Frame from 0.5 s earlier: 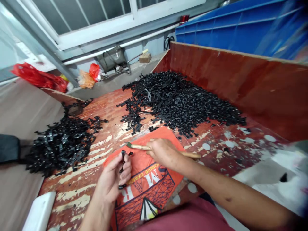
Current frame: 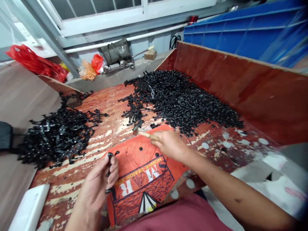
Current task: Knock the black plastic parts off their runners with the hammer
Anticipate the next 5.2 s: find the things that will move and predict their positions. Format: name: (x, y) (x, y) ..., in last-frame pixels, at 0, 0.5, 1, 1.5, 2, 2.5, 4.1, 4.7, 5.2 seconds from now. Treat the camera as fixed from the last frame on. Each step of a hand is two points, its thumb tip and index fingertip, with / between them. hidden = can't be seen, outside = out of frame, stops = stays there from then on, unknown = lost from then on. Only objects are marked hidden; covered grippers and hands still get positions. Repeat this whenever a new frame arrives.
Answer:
wooden-handled hammer with green head: (154, 138) (152, 145) (167, 144) (159, 152) (159, 145) (158, 145) (171, 146) (172, 151) (172, 150)
black plastic runner: (109, 171) (107, 163) (132, 150) (132, 150) (131, 149) (130, 149) hidden (141, 151) (144, 151)
left hand: (113, 157)/(115, 164) (115, 149)/(115, 158) (137, 146)/(136, 154) (138, 147)/(139, 152) (135, 147)/(135, 151) (135, 147)/(133, 151) unknown
right hand: (152, 144)/(154, 147) (149, 147)/(152, 148) (169, 146)/(159, 137) (161, 154)/(150, 142) (161, 148)/(150, 139) (159, 151)/(150, 139) (172, 147)/(162, 137) (175, 153)/(166, 141) (174, 153)/(166, 142)

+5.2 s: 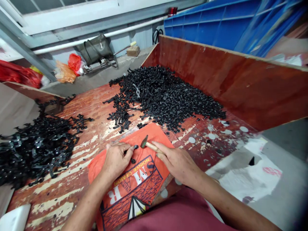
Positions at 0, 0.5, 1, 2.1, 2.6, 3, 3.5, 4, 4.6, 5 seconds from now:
wooden-handled hammer with green head: (157, 150) (152, 147) (150, 144) (153, 150) (180, 134) (162, 129) (137, 143) (135, 148) (133, 136) (124, 146)
black plastic runner: (130, 154) (130, 153) (130, 155) (127, 161) (121, 170) (108, 178) (110, 180) (124, 162) (99, 170) (93, 182)
left hand: (133, 147)/(128, 159) (132, 146)/(130, 157) (133, 147)/(130, 158) (128, 155)/(127, 151) (117, 158)/(125, 162) (111, 167)/(113, 169) (112, 170)/(112, 167) (115, 167)/(110, 155) (109, 164)/(107, 166) (100, 181)/(102, 178)
right hand: (160, 152)/(151, 142) (154, 149)/(146, 136) (152, 147)/(143, 135) (155, 156)/(157, 157) (171, 133)/(170, 131) (160, 133)/(161, 136) (135, 147)/(134, 148) (133, 156)/(137, 155) (132, 145)/(132, 146) (120, 151)/(122, 152)

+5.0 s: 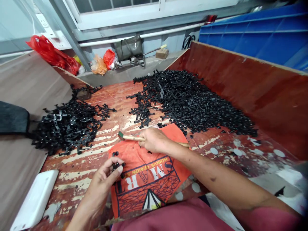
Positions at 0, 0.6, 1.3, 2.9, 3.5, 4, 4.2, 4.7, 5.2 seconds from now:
wooden-handled hammer with green head: (144, 140) (158, 138) (160, 144) (144, 146) (165, 146) (157, 147) (158, 149) (163, 147) (143, 145)
black plastic runner: (116, 166) (129, 150) (134, 146) (114, 153) (134, 149) (134, 149) (133, 151) (129, 147) (104, 161)
left hand: (124, 166)/(123, 164) (134, 146)/(132, 147) (139, 143)/(136, 145) (121, 152)/(112, 148) (140, 145)/(131, 142) (141, 145)/(132, 143) (141, 147)/(135, 144) (134, 144)/(127, 141) (109, 158)/(102, 154)
right hand: (141, 144)/(142, 146) (156, 141)/(158, 144) (161, 148)/(151, 139) (142, 146)/(142, 147) (166, 148)/(164, 150) (160, 150)/(150, 139) (157, 151)/(146, 141) (164, 149)/(154, 139) (136, 149)/(138, 148)

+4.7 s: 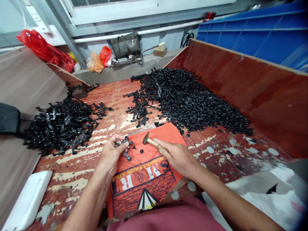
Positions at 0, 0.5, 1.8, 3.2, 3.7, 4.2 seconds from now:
wooden-handled hammer with green head: (160, 146) (140, 144) (156, 142) (169, 151) (173, 154) (181, 158)
black plastic runner: (125, 146) (99, 161) (127, 150) (60, 104) hidden hidden
left hand: (130, 143)/(123, 140) (104, 158)/(97, 154) (134, 145)/(126, 144) (71, 105)/(64, 104) (136, 115)/(136, 117) (143, 120)/(141, 117)
right hand: (160, 148)/(150, 139) (132, 148)/(134, 148) (159, 145)/(149, 134) (170, 151)/(160, 142) (169, 153)/(160, 142) (176, 153)/(176, 151)

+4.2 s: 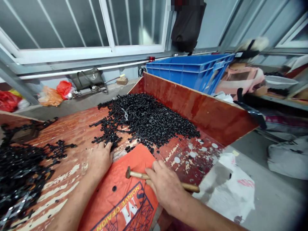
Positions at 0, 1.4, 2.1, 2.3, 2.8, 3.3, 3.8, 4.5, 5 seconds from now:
wooden-handled hammer with green head: (156, 180) (131, 159) (160, 168) stops
handful of small black plastic parts: (107, 149) (101, 189) (84, 217) stops
left hand: (113, 149)/(112, 146) (100, 179)/(101, 176) (103, 203)/(103, 203) (93, 213)/(98, 211) (87, 217)/(92, 216) (85, 208)/(86, 206) (80, 210)/(79, 215) (95, 198)/(96, 201) (93, 183)/(95, 187)
right hand: (149, 177)/(149, 174) (117, 168)/(109, 171) (112, 190)/(117, 192) (113, 197)/(118, 202) (116, 206)/(117, 210) (92, 199)/(94, 204) (102, 177)/(99, 181) (104, 179)/(107, 183) (103, 190)/(106, 196)

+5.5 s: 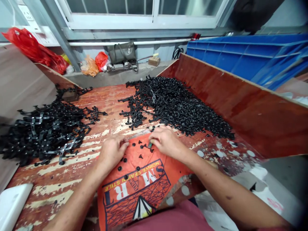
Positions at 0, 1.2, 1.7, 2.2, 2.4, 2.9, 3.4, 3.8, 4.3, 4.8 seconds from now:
black plastic runner: hidden hidden hidden hidden hidden (141, 119) (134, 133) (129, 160) (125, 193) (125, 186)
left hand: (124, 142)/(124, 144) (140, 141)/(144, 141) (144, 141)/(146, 140) (137, 144)/(138, 147) (138, 143)/(137, 146) (141, 123)/(141, 122) (132, 133)/(125, 133) (129, 161)/(123, 158) (127, 180)/(128, 159) (129, 184)/(129, 167)
right hand: (152, 136)/(151, 139) (142, 156)/(141, 158) (150, 155)/(148, 158) (153, 151)/(154, 154) (156, 156)/(155, 160) (157, 160)/(156, 165) (160, 149)/(155, 148) (138, 172)/(132, 168) (136, 175)/(126, 185) (131, 171)/(116, 169)

